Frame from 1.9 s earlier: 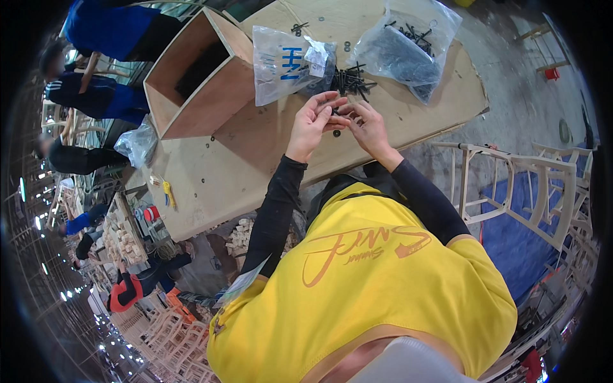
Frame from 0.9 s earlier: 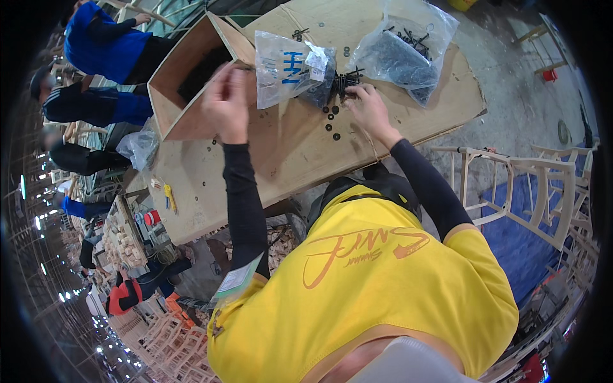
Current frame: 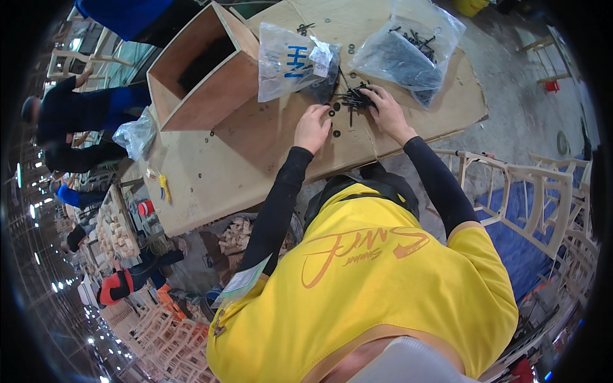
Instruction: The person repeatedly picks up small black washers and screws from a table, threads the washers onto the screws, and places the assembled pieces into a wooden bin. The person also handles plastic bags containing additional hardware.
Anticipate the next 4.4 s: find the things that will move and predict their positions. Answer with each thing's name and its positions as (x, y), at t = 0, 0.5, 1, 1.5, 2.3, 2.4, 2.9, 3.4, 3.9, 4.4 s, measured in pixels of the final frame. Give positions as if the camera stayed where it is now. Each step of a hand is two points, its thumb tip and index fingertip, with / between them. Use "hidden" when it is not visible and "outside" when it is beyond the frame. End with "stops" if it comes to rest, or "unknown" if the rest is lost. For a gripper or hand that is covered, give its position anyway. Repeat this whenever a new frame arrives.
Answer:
black screw: hidden (389, 100) (360, 112) (352, 118) (211, 50) (209, 59) hidden hidden hidden hidden
black screw: hidden hidden hidden hidden (380, 111) (380, 112) (353, 116) (278, 74) hidden hidden
black screw: hidden hidden hidden hidden hidden hidden hidden hidden (365, 102) (348, 117)
small black washer: hidden (333, 112) (340, 114) (350, 119) (213, 48) (202, 57) hidden hidden hidden hidden
small black washer: hidden hidden hidden hidden hidden hidden (345, 111) (277, 73) hidden hidden
small black washer: hidden hidden hidden hidden hidden hidden hidden hidden (329, 119) (343, 116)
left hand: (329, 120)/(327, 108) (333, 112)/(333, 106) (337, 114)/(334, 109) (346, 118)/(344, 113) (213, 59)/(212, 55) (235, 66)/(233, 58) (341, 110)/(342, 106) (277, 74)/(273, 70) (328, 123)/(328, 116) (339, 116)/(339, 113)
right hand: (369, 109)/(364, 91) (386, 102)/(387, 95) (368, 104)/(364, 103) (359, 112)/(356, 113) (377, 116)/(382, 111) (379, 117)/(382, 112) (354, 119)/(356, 114) (358, 116)/(360, 109) (357, 100)/(362, 97) (347, 124)/(350, 118)

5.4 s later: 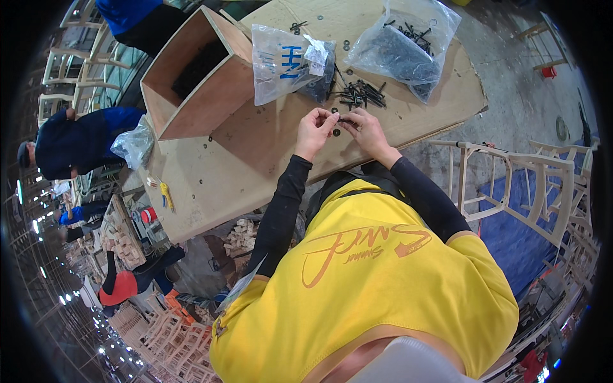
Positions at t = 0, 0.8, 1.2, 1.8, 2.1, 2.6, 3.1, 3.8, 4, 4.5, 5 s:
black screw: (342, 120) (338, 116) (189, 56) hidden hidden hidden hidden hidden hidden hidden hidden
black screw: hidden hidden (352, 114) (343, 116) (343, 119) (203, 58) hidden hidden hidden hidden hidden
black screw: hidden hidden hidden hidden hidden hidden (367, 104) (344, 113) (344, 115) (342, 114) (273, 72)
small black washer: (339, 119) (335, 116) (185, 50) hidden hidden hidden hidden hidden hidden hidden hidden
small black washer: hidden hidden hidden (336, 116) (339, 118) (202, 52) hidden hidden hidden hidden hidden
small black washer: hidden hidden hidden hidden hidden (325, 115) (321, 116) (337, 111) (339, 113) (340, 113) (267, 71)
left hand: (337, 115)/(333, 119) (331, 121)/(328, 116) (225, 74)/(223, 74) (334, 117)/(335, 114) (335, 119)/(334, 114) (231, 69)/(227, 65) (323, 117)/(321, 112) (332, 112)/(335, 109) (334, 113)/(336, 109) (337, 114)/(335, 109) (259, 70)/(255, 67)
right hand: (343, 124)/(344, 118) (342, 128)/(339, 117) (359, 117)/(353, 111) (348, 119)/(349, 113) (344, 121)/(345, 117) (358, 105)/(355, 96) (363, 104)/(364, 99) (340, 118)/(336, 112) (338, 119)/(335, 113) (340, 121)/(336, 108) (359, 108)/(359, 94)

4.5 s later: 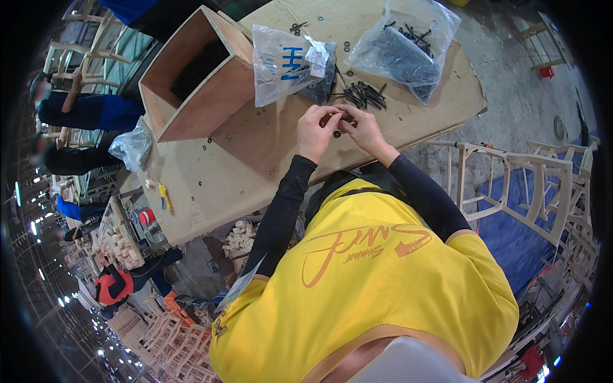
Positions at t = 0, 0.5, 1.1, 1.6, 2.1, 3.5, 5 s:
black screw: (343, 116) (275, 74) hidden hidden hidden hidden hidden
black screw: hidden hidden (385, 98) (350, 107) (347, 109) hidden hidden
small black washer: (341, 115) (269, 72) hidden hidden hidden hidden hidden
left hand: (339, 116)/(336, 111) (261, 71)/(257, 68) (317, 104)/(319, 100) (338, 106)/(339, 101) (338, 107)/(337, 103) (331, 122)/(328, 116) (331, 120)/(333, 118)
right hand: (340, 123)/(337, 110) (359, 110)/(360, 95) (381, 96)/(382, 92) (365, 103)/(358, 104) (362, 107)/(357, 111) (365, 116)/(361, 122) (356, 120)/(353, 126)

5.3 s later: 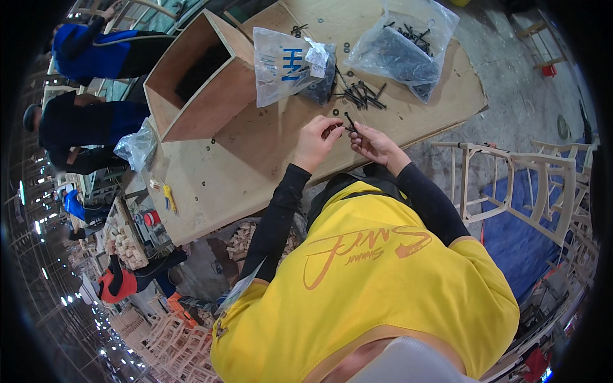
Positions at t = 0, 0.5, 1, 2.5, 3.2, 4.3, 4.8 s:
black screw: (351, 122) (352, 131) (353, 120) (355, 122) (350, 119) (171, 62) hidden
left hand: (339, 128)/(339, 122) (345, 129)/(345, 124) (219, 73)/(213, 67) (351, 122)/(351, 117) (346, 120)/(343, 116) (173, 50)/(171, 58) (151, 44)/(142, 52)
right hand: (357, 123)/(354, 128) (356, 124)/(350, 128) (364, 122)/(359, 125) (353, 125)/(349, 118) (350, 123)/(346, 105) (381, 99)/(382, 83) (380, 99)/(385, 90)

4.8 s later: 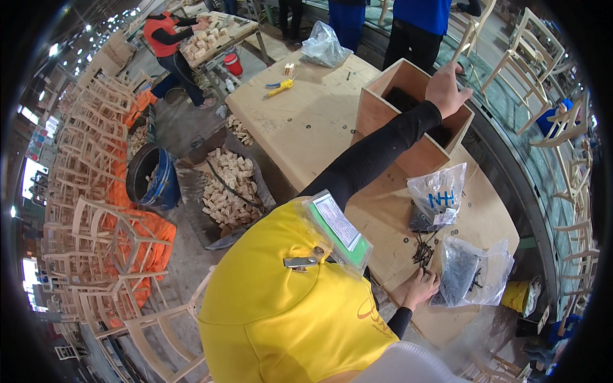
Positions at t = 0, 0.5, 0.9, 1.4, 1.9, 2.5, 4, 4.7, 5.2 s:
black screw: hidden (437, 282) (414, 266) (410, 267) (411, 266) (413, 261) hidden hidden hidden
left hand: (467, 92)/(459, 82) (427, 227)/(434, 227) (414, 264)/(419, 262) (413, 266)/(417, 265) (411, 266)/(416, 265) (416, 265)/(419, 261) (405, 243)/(409, 241) (425, 250)/(426, 249) (424, 252)/(425, 250)
right hand: (422, 271)/(429, 272) (435, 275)/(439, 274) (422, 264)/(419, 257) (413, 266)/(410, 261) (414, 265)/(411, 260) (416, 265)/(414, 259) (417, 262)/(425, 263) (430, 262)/(433, 260) (417, 258)/(425, 254)

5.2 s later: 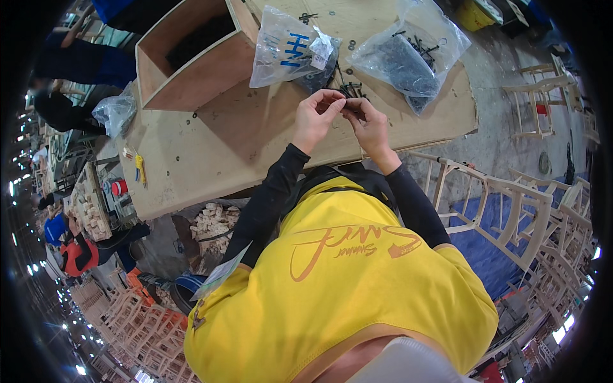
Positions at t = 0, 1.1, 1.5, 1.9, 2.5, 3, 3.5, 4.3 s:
clear plastic bag with blue lettering: (296, 54) (296, 54) (299, 52) (298, 51) (321, 46) (321, 49) (329, 47) (338, 42)
left hand: (342, 102)/(341, 98) (320, 92)/(320, 86) (294, 64)/(298, 60) (305, 79)/(302, 77) (327, 71)/(329, 63) (334, 73)/(334, 65) (343, 70)/(341, 62) (352, 59)/(349, 53)
right hand: (346, 112)/(347, 100) (370, 112)/(376, 107) (373, 109)/(378, 107) (366, 109)/(371, 107) (373, 107)/(379, 104) (373, 108)/(379, 105) (375, 107)/(380, 104) (376, 104)/(383, 101)

